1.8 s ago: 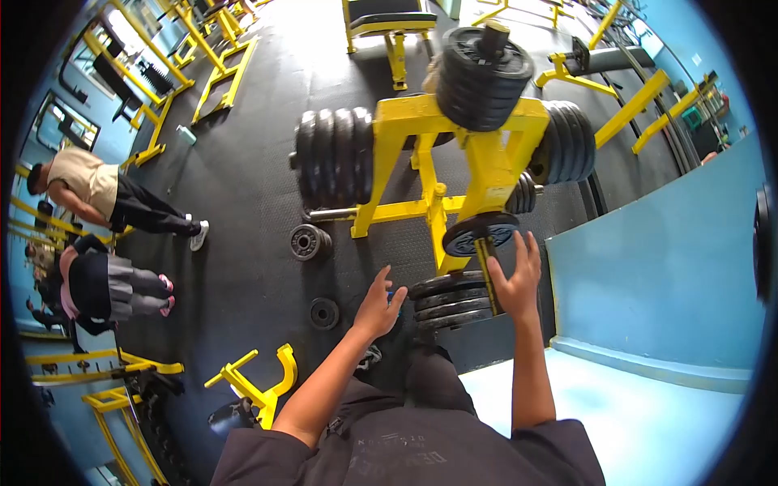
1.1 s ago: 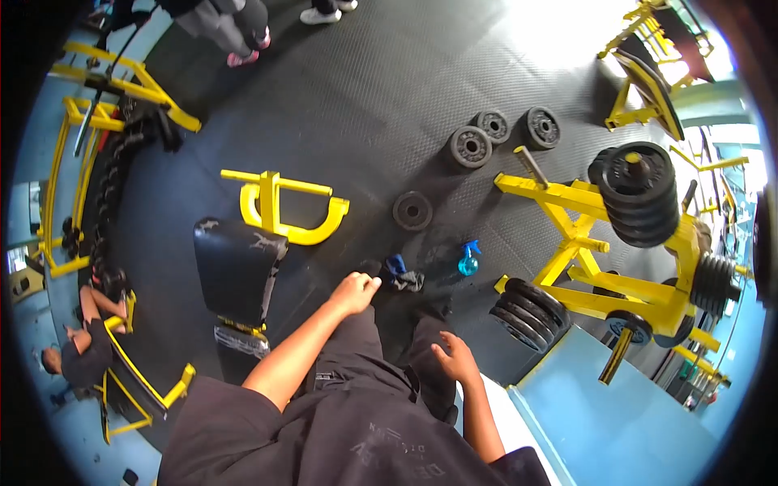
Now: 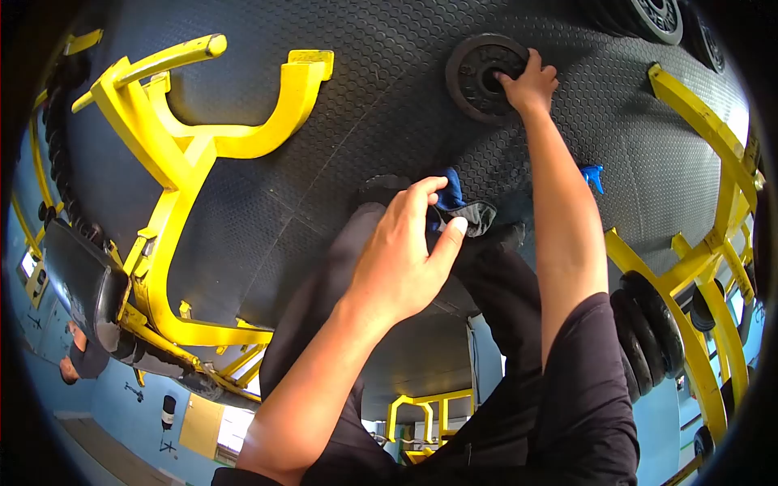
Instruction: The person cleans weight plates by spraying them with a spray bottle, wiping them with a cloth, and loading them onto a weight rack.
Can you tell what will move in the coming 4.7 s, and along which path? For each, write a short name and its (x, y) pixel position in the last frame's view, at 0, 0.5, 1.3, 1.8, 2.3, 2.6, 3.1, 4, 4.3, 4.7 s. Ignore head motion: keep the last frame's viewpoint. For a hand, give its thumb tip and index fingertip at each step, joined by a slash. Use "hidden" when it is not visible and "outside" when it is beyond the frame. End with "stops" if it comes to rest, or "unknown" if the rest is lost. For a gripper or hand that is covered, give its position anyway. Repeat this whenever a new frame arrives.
small black weight plate: (490, 79) (493, 134) (489, 150) stops
blue spray bottle: (592, 180) (592, 180) (583, 207) (594, 206) (564, 286) (542, 267) (526, 250) (508, 230) (504, 223) (497, 216)
left hand: (459, 225)/(439, 182) (499, 217)/(485, 175) (470, 279)/(465, 248) (520, 222)/(532, 185) (538, 257)/(560, 255) (516, 235)/(540, 229) (510, 204)/(530, 241) (507, 195)/(516, 213) (504, 190)/(515, 204) (492, 189)/(499, 199)
right hand: (499, 77)/(533, 50) (500, 145)/(537, 156) (586, 200)/(610, 189) (606, 209)/(631, 169) (587, 312)/(633, 268) (582, 287)/(612, 264) (563, 248)/(582, 225) (528, 224)/(550, 209) (531, 204)/(547, 194) (524, 201)/(535, 191)

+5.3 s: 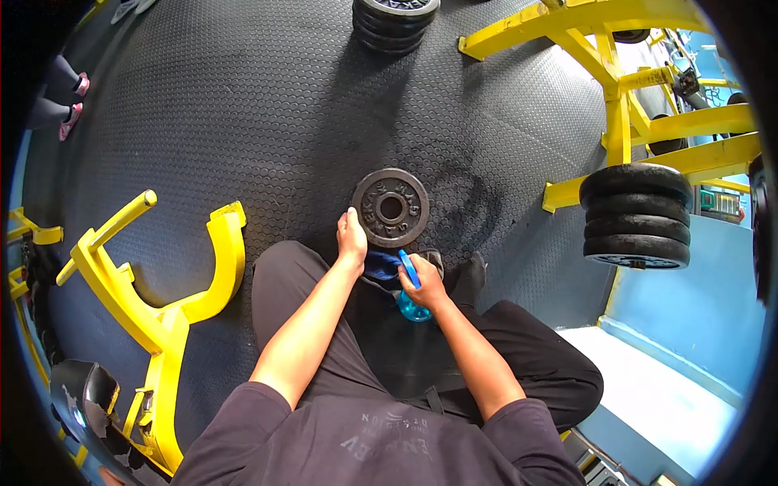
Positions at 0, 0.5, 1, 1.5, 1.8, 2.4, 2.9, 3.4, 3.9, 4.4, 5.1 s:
blue spray bottle: (413, 296) (420, 296) (412, 292) (419, 286) (471, 253) (521, 226) stops
blue and grey cloth: (387, 270) (387, 270) (387, 270) (387, 270) (387, 270) (430, 282) (403, 240) (405, 197) (402, 230) (388, 213) (406, 225)
left hand: (349, 208)/(357, 210) (347, 211)/(354, 214) (344, 210)/(350, 209) (346, 209)/(352, 209) (404, 259)/(393, 240) (426, 272)/(432, 262) (363, 207)/(349, 194) (344, 194)/(321, 184) (333, 185)/(318, 188) (310, 182)/(312, 181) (334, 184)/(338, 187)
right hand: (400, 269)/(405, 264) (416, 269)/(421, 266) (399, 268)/(403, 259) (413, 259)/(419, 251) (487, 232)/(499, 239) (451, 267)/(460, 237) (385, 251)/(419, 236) (371, 195)/(400, 174) (393, 258)/(394, 232) (343, 232)/(340, 210) (411, 221)/(432, 213)

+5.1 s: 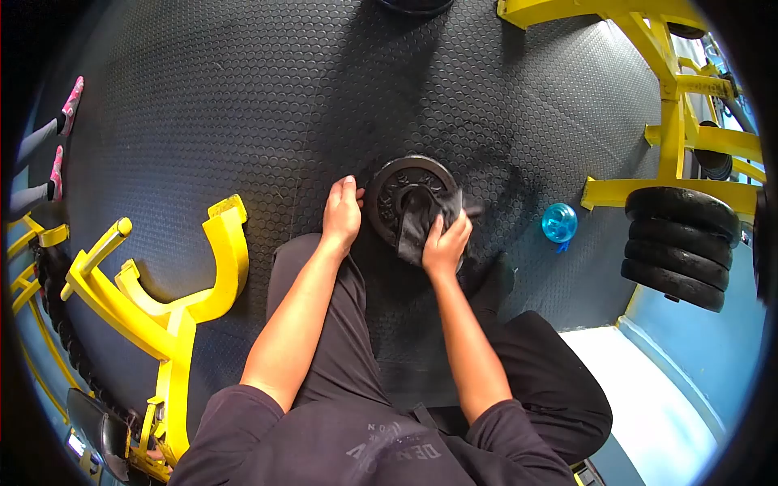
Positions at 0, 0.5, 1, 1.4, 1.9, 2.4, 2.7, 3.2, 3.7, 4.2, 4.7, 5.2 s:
small black weight plate: (412, 198) (412, 198) (412, 198) (412, 198) (454, 215) (552, 282) (549, 282) (466, 212) (471, 201) (497, 238) (484, 307) hidden
blue and grey cloth: (432, 224) (425, 242) (405, 222) (410, 191) (465, 217) (483, 242) (473, 226) (441, 187) (444, 204) (428, 241) hidden hidden
left hand: (345, 176)/(351, 175) (316, 176)/(323, 170) (308, 175)/(316, 170) (319, 175)/(325, 169) (409, 253)/(421, 207) (442, 261)/(433, 220) (404, 197)/(429, 207) (354, 179)/(393, 177) (354, 176)/(396, 181) (359, 176)/(402, 184) (404, 231)/(400, 221) (457, 454)/(463, 414)
right hand: (438, 218)/(462, 208) (389, 247)/(423, 230) (363, 224)/(363, 204) (367, 188)/(375, 162) (440, 241)/(461, 225) (496, 240)/(486, 234) (452, 245)/(435, 246) (399, 165)/(414, 145) (403, 183)/(429, 163) (405, 277)/(412, 255) (522, 357)/(537, 320) (570, 318)/(547, 296)

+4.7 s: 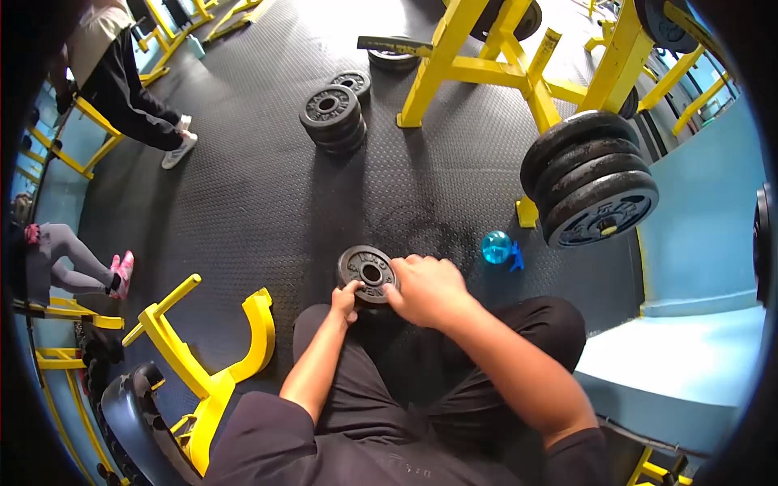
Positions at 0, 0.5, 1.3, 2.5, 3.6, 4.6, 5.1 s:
small black weight plate: (368, 275) (368, 301) hidden hidden hidden (674, 15) (674, 15)
left hand: (361, 282)/(361, 279) (348, 345)/(355, 325) unknown
right hand: (391, 290)/(400, 271) (406, 254)/(418, 264) unknown

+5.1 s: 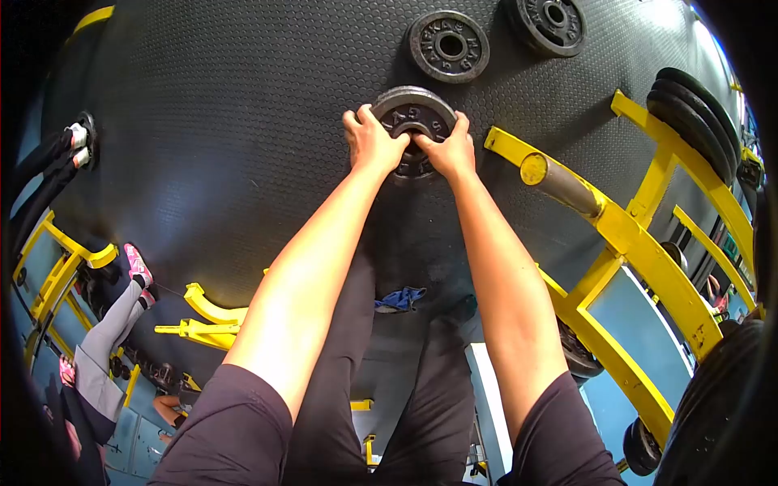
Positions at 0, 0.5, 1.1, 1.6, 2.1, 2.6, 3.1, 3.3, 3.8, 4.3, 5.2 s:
small black weight plate: (412, 131) (411, 258) (427, 383) (441, 311) (444, 296) (439, 301) stops
blue spray bottle: (488, 296) (488, 296) (488, 296) (488, 296) (488, 296) (477, 295) (447, 324) (440, 335) (435, 327) (444, 328) (479, 319)
blue and grey cloth: (399, 299) (399, 299) (399, 299) (399, 299) (399, 299) (396, 315) (384, 326) (381, 330) (382, 332) (383, 330) (386, 325)
left hand: (405, 138)/(363, 106) (398, 266)/(366, 234) (422, 390)/(401, 376) (434, 315)/(418, 301) (438, 296)/(422, 279) (394, 317)/(394, 313) (396, 327)/(396, 318) (401, 334)/(400, 323) (399, 339)/(398, 329) (398, 337)/(396, 325) (399, 330)/(398, 326)
right hand: (416, 141)/(463, 112) (421, 271)/(461, 242) (434, 390)/(461, 369) (445, 315)/(470, 300) (452, 296)/(471, 287) (480, 294)/(484, 291) (442, 326)/(457, 313) (434, 333)/(441, 327) (427, 331)/(431, 326) (441, 330)/(445, 327) (453, 335)/(456, 333)

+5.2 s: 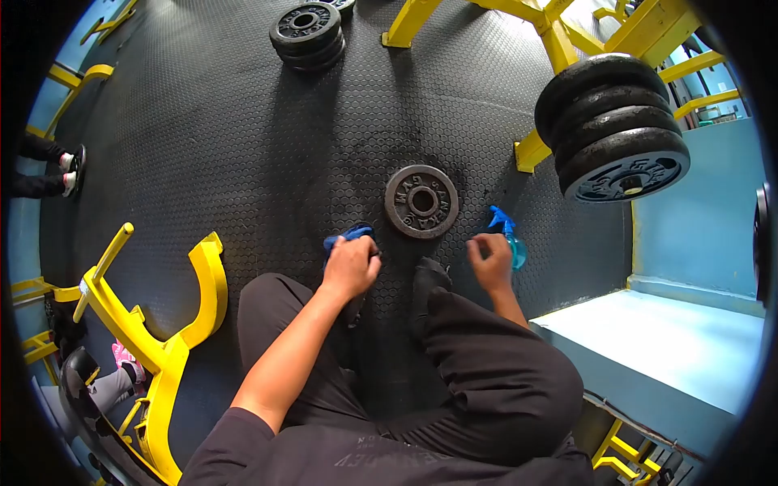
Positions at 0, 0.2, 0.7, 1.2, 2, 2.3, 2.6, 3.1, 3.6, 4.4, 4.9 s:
blue and grey cloth: (350, 261) (375, 253) (454, 230) (428, 191) (406, 185) (402, 184) (419, 196) (391, 164) (443, 205) (446, 164) (468, 243)
left hand: (373, 257)/(369, 251) (439, 263)/(434, 256) (415, 259)/(413, 238) (373, 246)/(362, 220) (353, 191)/(349, 184) (351, 193)/(347, 186) (364, 204)/(365, 193) (359, 202)/(363, 190) (372, 206)/(373, 189) (373, 205)/(380, 184) (413, 244)/(424, 211)
right hand: (472, 244)/(475, 241) (428, 282)/(423, 269) (436, 246)/(444, 236) (393, 201)/(407, 182) (381, 210)/(391, 187) (398, 187)/(421, 166) (420, 213)/(447, 200) (376, 197)/(371, 172) (426, 220)/(456, 211) (443, 182)/(448, 175) (501, 244)/(482, 228)

